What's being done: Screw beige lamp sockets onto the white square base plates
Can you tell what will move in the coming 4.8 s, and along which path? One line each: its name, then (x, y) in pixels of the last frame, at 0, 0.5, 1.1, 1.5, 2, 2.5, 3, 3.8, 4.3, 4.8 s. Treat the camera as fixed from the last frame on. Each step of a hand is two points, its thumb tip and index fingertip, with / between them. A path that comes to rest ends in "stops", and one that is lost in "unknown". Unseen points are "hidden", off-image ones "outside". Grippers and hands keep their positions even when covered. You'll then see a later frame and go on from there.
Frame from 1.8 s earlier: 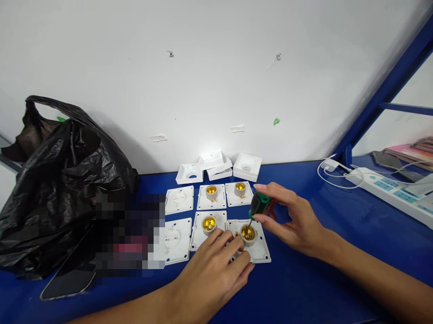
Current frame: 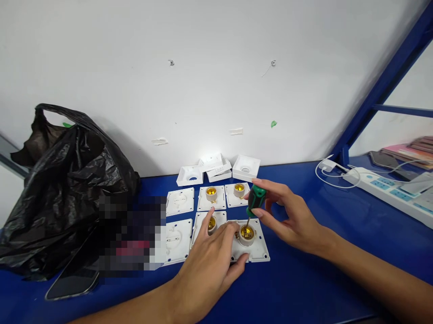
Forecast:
left hand: (244, 251)/(246, 236) (244, 251)/(245, 239) (246, 257)/(245, 239) (249, 255)/(247, 236) (248, 257)/(246, 237) (247, 259)/(246, 237) (249, 257)/(247, 238) stops
right hand: (252, 215)/(251, 184) (254, 210)/(255, 183) (255, 204)/(250, 174) (254, 207)/(251, 179) (255, 211)/(250, 175) (253, 211)/(251, 182) (251, 214)/(250, 179) (252, 207)/(251, 177) (254, 207)/(250, 176) (253, 210)/(250, 181)

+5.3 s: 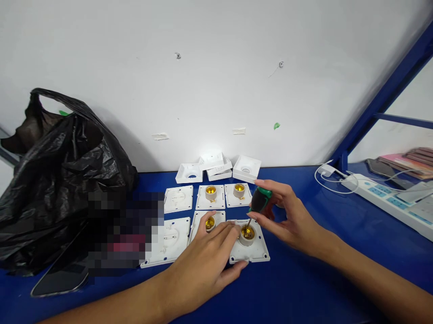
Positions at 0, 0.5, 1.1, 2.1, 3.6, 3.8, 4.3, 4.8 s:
green and black screwdriver: (260, 202) (259, 203) (258, 204) (256, 212) (253, 235) (252, 233) (249, 231) (248, 232)
white base plate with socket: (248, 240) (248, 240) (249, 240) (249, 241) (244, 250) (243, 252) (240, 255) (238, 258)
right hand: (253, 217)/(253, 184) (253, 219)/(252, 185) (254, 221)/(251, 187) (253, 227)/(243, 198) (254, 238)/(228, 221) (254, 239)/(225, 224) (253, 245)/(223, 234) (255, 248)/(221, 237)

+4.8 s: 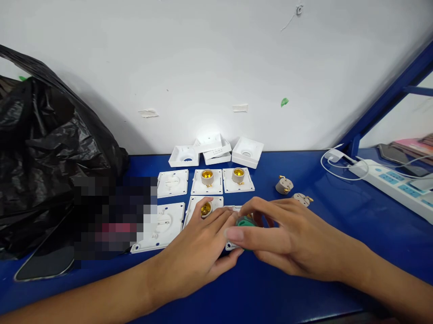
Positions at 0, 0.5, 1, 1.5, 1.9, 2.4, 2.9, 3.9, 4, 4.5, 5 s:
green and black screwdriver: (245, 223) (245, 226) (243, 231) (242, 235) (241, 238) (241, 241) (240, 244) (239, 246) (239, 246) (239, 247) (238, 250)
white base plate with socket: (233, 245) (250, 218) (256, 226) (258, 232) (258, 234) (258, 236) (258, 236) (257, 237) stops
left hand: (240, 243)/(248, 227) (238, 243)/(246, 229) (234, 244)/(245, 229) (234, 246)/(247, 228) (230, 248)/(246, 231) (231, 245)/(245, 233) (232, 244)/(243, 234) (229, 242)/(245, 233) (228, 241)/(245, 231) (226, 241)/(246, 229) (230, 245)/(241, 239)
right hand: (252, 240)/(212, 229) (251, 243)/(214, 233) (250, 244)/(213, 237) (250, 243)/(211, 252) (248, 246)/(208, 251) (253, 244)/(207, 257) (250, 243)/(209, 263) (250, 244)/(209, 271) (248, 247)/(210, 274) (247, 246)/(212, 274) (245, 250)/(209, 281)

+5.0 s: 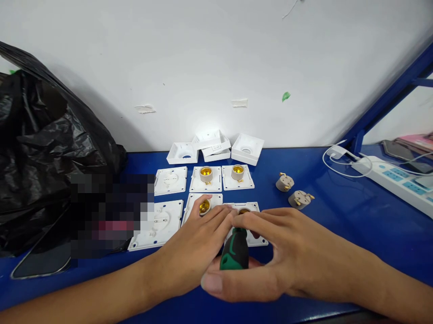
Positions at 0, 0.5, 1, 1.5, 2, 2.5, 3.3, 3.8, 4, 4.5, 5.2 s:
green and black screwdriver: (235, 249) (234, 254) (233, 258) (242, 289) (264, 216) (268, 189) (268, 183) (256, 181) (256, 178) (256, 186) (254, 178)
white base plate with socket: (254, 237) (248, 215) (245, 214) (244, 218) (242, 232) (243, 228) (241, 231) (241, 231) (241, 233) stops
left hand: (228, 243)/(239, 237) (228, 243)/(238, 241) (231, 246)/(241, 238) (231, 242)/(249, 221) (241, 243)/(243, 228) (242, 242)/(244, 224) (242, 244)/(242, 225) (242, 245)/(240, 228) stops
right hand: (242, 250)/(204, 282) (241, 252)/(200, 281) (234, 275)/(200, 291) (239, 259)/(226, 263) (252, 223)/(242, 191) (251, 205)/(263, 167) (246, 195)/(264, 163) (240, 198)/(252, 160) (245, 195)/(254, 155) (241, 202)/(258, 165) (240, 196)/(260, 165)

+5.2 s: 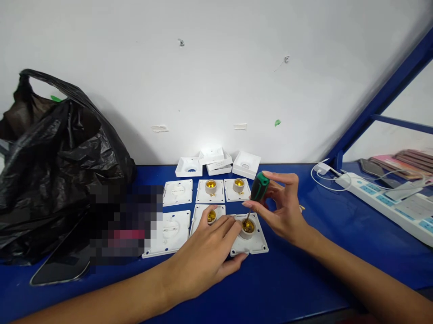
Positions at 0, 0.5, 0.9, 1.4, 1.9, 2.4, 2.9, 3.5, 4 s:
green and black screwdriver: (258, 189) (257, 190) (263, 191) (275, 187) (283, 184) (284, 190) (311, 165) (267, 171) (256, 181)
white base plate with socket: (248, 233) (251, 231) (251, 232) (247, 223) (246, 215) (255, 214) (255, 214) (255, 214) (243, 216)
empty white square base plate: (178, 193) (178, 193) (178, 193) (178, 193) (178, 193) (181, 188) (251, 230) (276, 243) (276, 243)
left hand: (248, 253)/(246, 237) (248, 251)/(246, 236) (246, 249)/(244, 233) (241, 238)/(241, 223) (238, 231)/(237, 219) (176, 198)/(179, 205) (255, 253)/(258, 256) (251, 256)/(252, 247) (233, 238)/(233, 236)
right hand: (246, 204)/(263, 178) (251, 206)/(261, 180) (256, 203)/(268, 180) (264, 195)/(286, 171) (270, 192)/(299, 169) (270, 198)/(307, 175) (293, 171)/(331, 150) (260, 176)/(261, 167) (248, 189)/(249, 179)

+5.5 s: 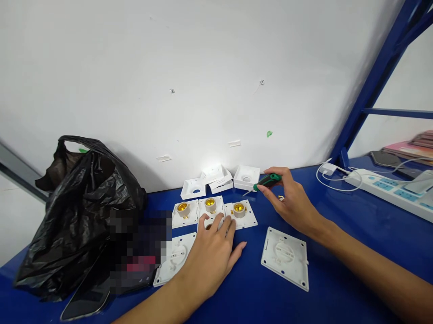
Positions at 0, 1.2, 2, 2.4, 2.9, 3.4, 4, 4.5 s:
green and black screwdriver: (266, 182) (286, 189) (322, 165) (302, 174) (297, 172) (310, 165) (305, 170) (301, 174)
white base plate with socket: (210, 226) (217, 233) stops
empty white square base plate: (286, 257) (260, 254) (261, 255) (265, 252) (278, 259) stops
beige lamp socket: hidden hidden (296, 217) (296, 217) hidden hidden (264, 227) (265, 250)
left hand: (245, 237)/(238, 222) (263, 275)/(264, 281) (265, 279)/(262, 284) (269, 281)/(270, 279) (279, 235)/(297, 230) (269, 232)/(287, 228) (259, 232)/(256, 220) (257, 263)/(265, 240)
right hand: (259, 188)/(262, 176) (272, 188)/(277, 184) (309, 156)/(315, 161) (290, 168)/(295, 171) (291, 165)/(295, 167) (301, 156)/(307, 160) (298, 160)/(304, 165) (293, 165)/(298, 170)

